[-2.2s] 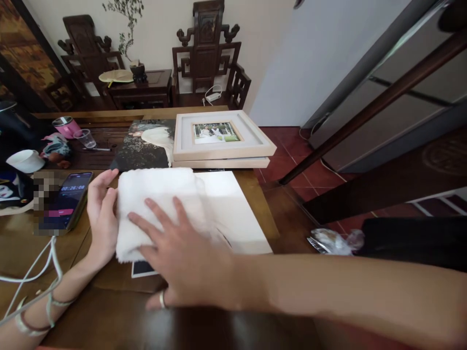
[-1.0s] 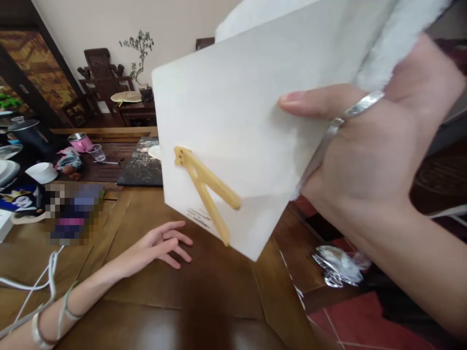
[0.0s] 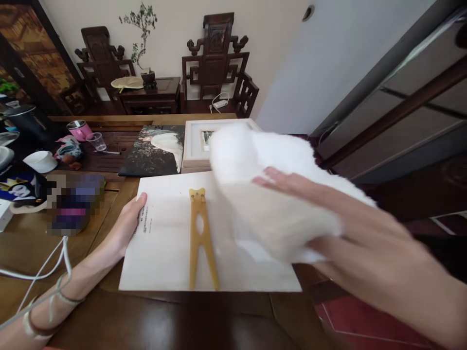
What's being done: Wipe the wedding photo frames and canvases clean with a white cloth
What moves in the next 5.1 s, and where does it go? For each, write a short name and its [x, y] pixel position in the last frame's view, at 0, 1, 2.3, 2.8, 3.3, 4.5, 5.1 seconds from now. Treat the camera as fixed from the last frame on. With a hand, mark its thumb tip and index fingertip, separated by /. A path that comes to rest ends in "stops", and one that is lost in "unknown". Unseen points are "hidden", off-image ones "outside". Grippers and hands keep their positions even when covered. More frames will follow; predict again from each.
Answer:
white fluffy cloth: [281, 190] [248, 213] [256, 222] [251, 202] [270, 259] [247, 214] [261, 262]
white photo board with yellow stand: [204, 233] [201, 226] [207, 223] stops
left hand: [151, 194]/[158, 195] [170, 217]/[159, 204] [181, 222]/[179, 201] [179, 221]/[180, 200] stops
right hand: [284, 240]/[274, 247] [249, 239]/[231, 245] [268, 256]/[232, 252] [267, 229]/[230, 226] [286, 296]/[246, 293] [260, 249]/[228, 245] [267, 304]/[238, 299]

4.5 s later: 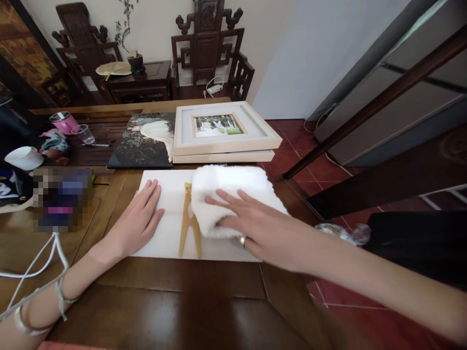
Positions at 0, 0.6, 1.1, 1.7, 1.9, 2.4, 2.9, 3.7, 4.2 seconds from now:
white fluffy cloth: [235, 199] [249, 248] [229, 182] [209, 236] [207, 201] [207, 234] [201, 185] [205, 229] [178, 201]
left hand: [163, 210]/[164, 185] [164, 210]/[165, 186] [161, 208]/[162, 187] [159, 207]/[163, 187] [161, 207]/[163, 187] [159, 208]/[165, 185] [161, 207]/[165, 186] [159, 209]/[166, 185] [142, 186]/[148, 172]
right hand: [249, 235]/[216, 232] [254, 289]/[225, 286] [226, 212]/[199, 202] [206, 282]/[191, 277] [206, 236]/[181, 228] [192, 284]/[180, 274] [194, 215]/[173, 206] [196, 267]/[175, 259] [168, 233]/[153, 227]

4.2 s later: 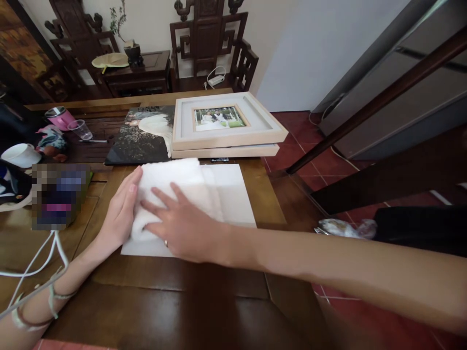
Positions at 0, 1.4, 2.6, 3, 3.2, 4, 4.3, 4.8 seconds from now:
white fluffy cloth: [175, 199] [154, 174] [211, 190] [210, 244] [214, 185] [229, 184] [243, 217] [233, 179]
left hand: [135, 185]/[143, 169] [156, 207]/[160, 195] [157, 208]/[162, 186] stops
right hand: [164, 234]/[149, 228] [148, 185]/[149, 189] [205, 228]/[181, 219] [209, 284]/[185, 279] [220, 219]/[192, 212] [235, 217]/[208, 213] [241, 253]/[228, 257] [237, 210]/[218, 208]

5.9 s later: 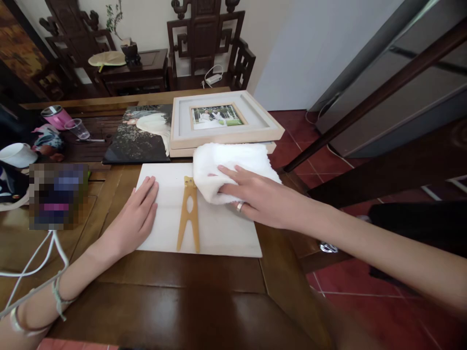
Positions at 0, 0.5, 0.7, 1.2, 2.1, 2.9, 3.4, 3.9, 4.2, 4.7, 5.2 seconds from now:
white fluffy cloth: [233, 172] [260, 264] [245, 231] [239, 192] [230, 190] [218, 186] [223, 249] [215, 210] [217, 225] [209, 211] [211, 232]
right hand: [239, 200]/[218, 198] [256, 317]/[235, 316] [258, 273]/[232, 278] [238, 231]/[214, 223] [225, 228]/[200, 219] [221, 221]/[191, 212] [227, 306]/[206, 297] [226, 250]/[195, 244] [217, 272]/[195, 265] [216, 246]/[187, 241] [207, 284]/[185, 270]

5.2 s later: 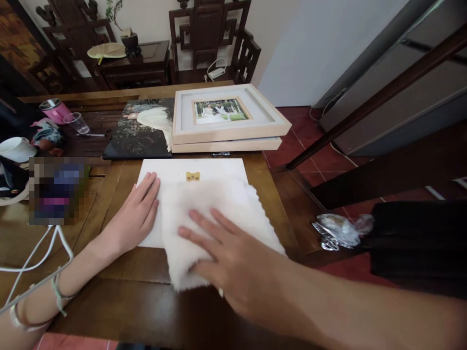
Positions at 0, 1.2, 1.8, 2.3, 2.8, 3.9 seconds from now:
white fluffy cloth: [215, 229] [207, 231] [210, 228] [208, 231] [210, 218] [175, 198]
left hand: [158, 202]/[163, 181] [158, 204]/[165, 180] [157, 204]/[165, 180] [156, 206]/[165, 181] [157, 204]/[164, 183] [132, 180]/[140, 168]
right hand: [211, 283]/[189, 269] [204, 276]/[179, 265] [187, 276]/[181, 265] [200, 273]/[178, 262] [198, 268]/[181, 253] [164, 234]/[152, 230]

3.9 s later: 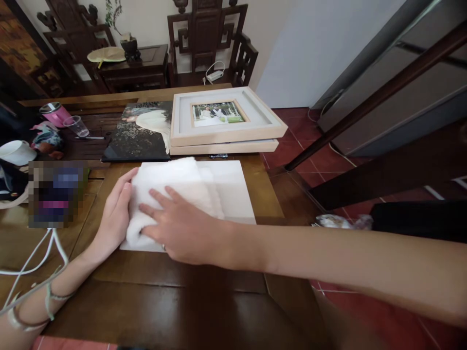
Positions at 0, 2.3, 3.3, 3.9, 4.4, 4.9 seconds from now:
white fluffy cloth: [172, 200] [236, 223] [237, 193] [253, 249] [243, 210] [243, 216]
left hand: [129, 183]/[137, 171] [157, 208]/[158, 188] stops
right hand: [161, 236]/[149, 232] [264, 249]/[229, 252] [263, 223]/[222, 226] [258, 265]/[236, 288] [237, 239]/[224, 248] [251, 246]/[225, 254]

